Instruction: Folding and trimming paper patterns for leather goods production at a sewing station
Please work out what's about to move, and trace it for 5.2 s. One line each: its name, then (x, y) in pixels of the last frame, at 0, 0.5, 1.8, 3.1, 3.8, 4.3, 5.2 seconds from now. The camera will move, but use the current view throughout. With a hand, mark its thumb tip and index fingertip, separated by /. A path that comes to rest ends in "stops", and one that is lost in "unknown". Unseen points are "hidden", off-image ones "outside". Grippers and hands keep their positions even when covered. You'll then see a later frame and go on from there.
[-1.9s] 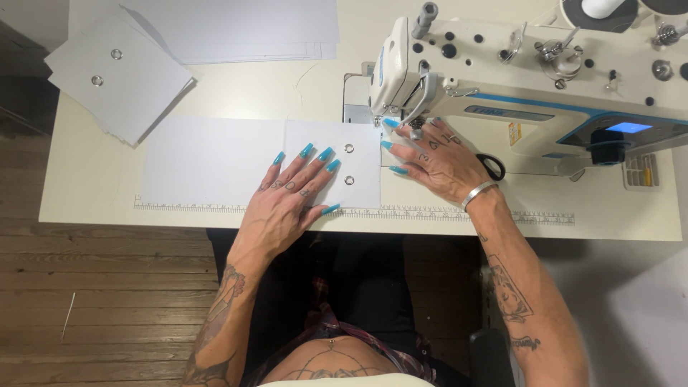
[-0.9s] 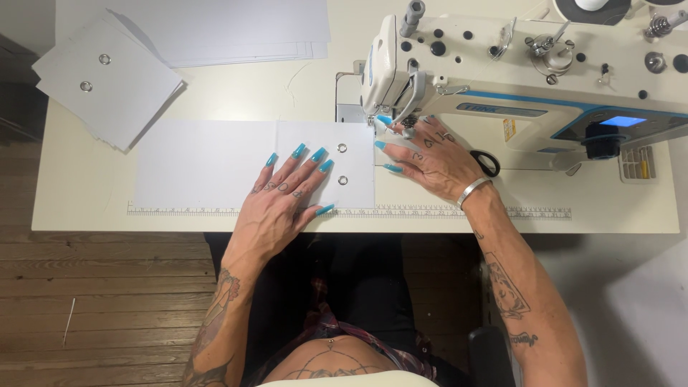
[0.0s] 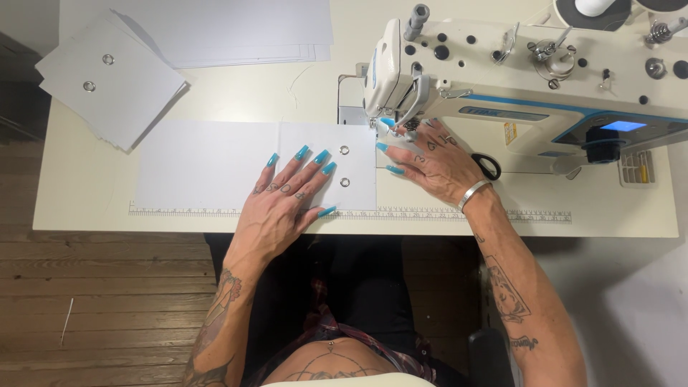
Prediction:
long white sheet with two-eyelet panel: (260, 165) (260, 166) (260, 166) (256, 168) (244, 173) (241, 169) (235, 147)
right hand: (402, 169)/(388, 150) (400, 170)/(387, 151) (400, 170)/(386, 154) (440, 132)/(442, 119) (447, 61)/(400, 66) (426, 5)/(393, 31) (395, 3)/(368, 31)

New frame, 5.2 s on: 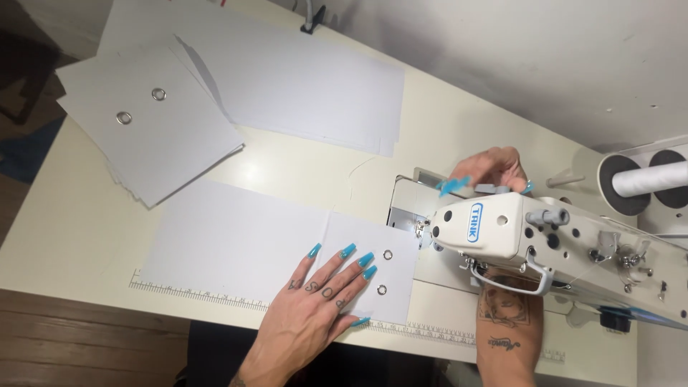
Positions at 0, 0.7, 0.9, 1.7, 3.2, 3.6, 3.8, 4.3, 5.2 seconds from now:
long white sheet with two-eyelet panel: (286, 249) (295, 259) (300, 266) (318, 286) hidden (323, 284) (320, 283) (314, 281) (295, 282)
left hand: (359, 318)/(369, 272) (364, 323)/(377, 278) (366, 331)/(381, 286) (398, 343)/(404, 275) unknown
right hand: (520, 184)/(472, 186) (529, 157)/(472, 167) (511, 195)/(480, 161) outside/(420, 350) unknown

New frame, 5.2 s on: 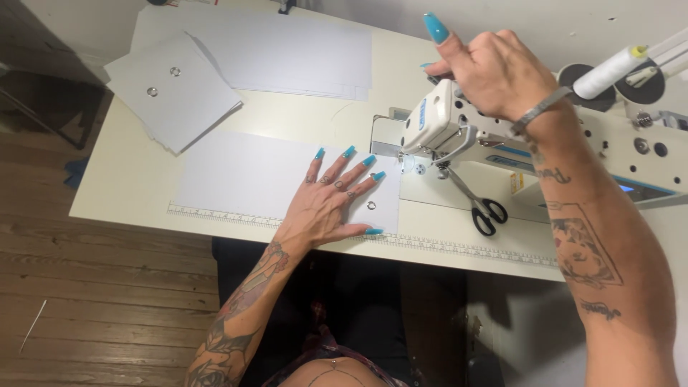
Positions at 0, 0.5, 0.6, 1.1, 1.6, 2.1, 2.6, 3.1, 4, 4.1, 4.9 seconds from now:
long white sheet with two-eyelet panel: (289, 181) (293, 182) (293, 185) (309, 184) (306, 194) (293, 192) (296, 195) (299, 199) (313, 193) stops
left hand: (372, 232)/(378, 175) (375, 233)/(380, 176) (377, 233)/(380, 179) (385, 226)/(386, 181) (379, 226)/(387, 186) (371, 223)/(374, 184) (375, 225)/(382, 188) (390, 242)/(399, 209) (396, 254)/(419, 223) (395, 252)/(418, 222) (398, 245)/(417, 217)
right hand: (436, 27)/(433, 76) (441, 168)/(446, 154) (431, 231)/(432, 211) (405, 259)/(412, 212) (397, 271)/(399, 227) (423, 265)/(425, 218) (412, 266)/(421, 225) (444, 271)/(457, 238) (550, 238)/(570, 225) stops

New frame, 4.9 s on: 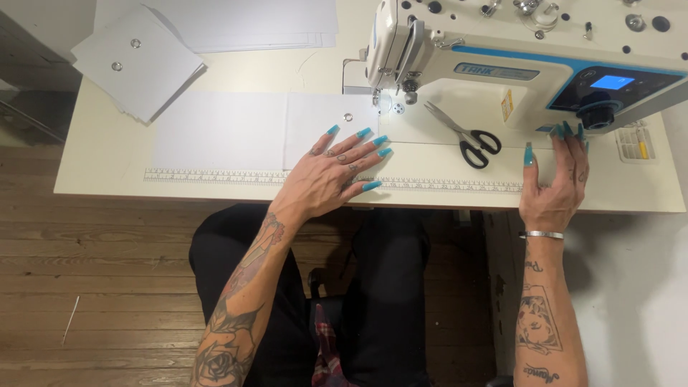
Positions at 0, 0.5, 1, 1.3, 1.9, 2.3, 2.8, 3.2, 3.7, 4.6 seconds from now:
left hand: (368, 184)/(384, 152) (366, 184)/(385, 154) (366, 184)/(385, 155) (366, 183)/(385, 152) (367, 178)/(386, 148) (369, 175)/(387, 145) (358, 171)/(366, 139) (363, 169)/(370, 138) (365, 163)/(369, 133) (366, 158)/(372, 131)
right hand: (534, 158)/(556, 136) (540, 155)/(543, 144) (536, 156)/(556, 136) (535, 157)/(556, 137) (534, 159)/(555, 138) (526, 164)/(543, 146) (375, 190)/(385, 153) (381, 190)/(384, 158) (382, 177)/(387, 143) (398, 175)/(397, 155)

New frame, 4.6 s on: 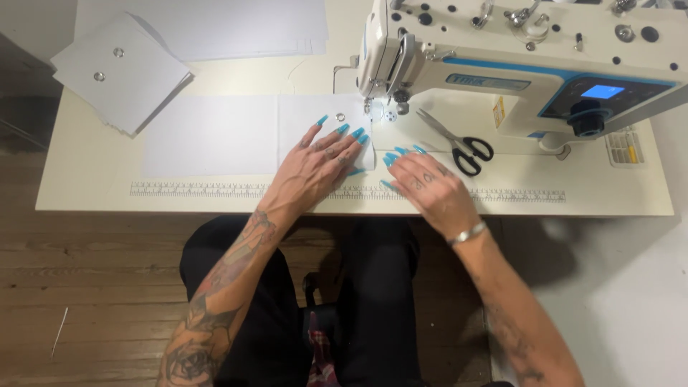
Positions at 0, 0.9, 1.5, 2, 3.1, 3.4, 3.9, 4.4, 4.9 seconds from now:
left hand: (358, 166)/(364, 139) (349, 158)/(360, 138) (343, 160)/(365, 137) (346, 163)/(366, 143) (346, 166)/(360, 151) (347, 168)/(356, 152) (345, 171)/(359, 154) (338, 173)/(356, 158) (336, 172)/(357, 156)
right hand: (391, 182)/(390, 163) (373, 152)/(366, 131) (370, 160)/(365, 165) (371, 160)/(367, 166) (381, 168)/(387, 162) (382, 175)/(376, 169) (376, 173)/(368, 169) stops

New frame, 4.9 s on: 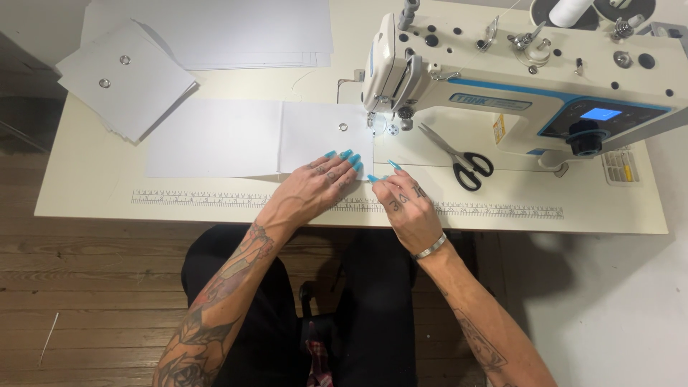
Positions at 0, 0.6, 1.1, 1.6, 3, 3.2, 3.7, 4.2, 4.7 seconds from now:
long white sheet with two-eyelet panel: (263, 140) (266, 129) (267, 122) (268, 109) (277, 85) (275, 84) (274, 80) stops
left hand: (338, 184)/(360, 169) (340, 171)/(362, 158) (347, 163)/(362, 148) (345, 156)/(362, 138) (342, 121)/(357, 116) (342, 121)/(358, 115) (338, 123)/(357, 111) stops
right hand: (381, 186)/(374, 184) (382, 175)/(375, 172) (383, 164)/(376, 160) (382, 174)/(379, 161) (373, 179)/(373, 162) (375, 179)/(377, 162) (527, 173)/(543, 160) stops

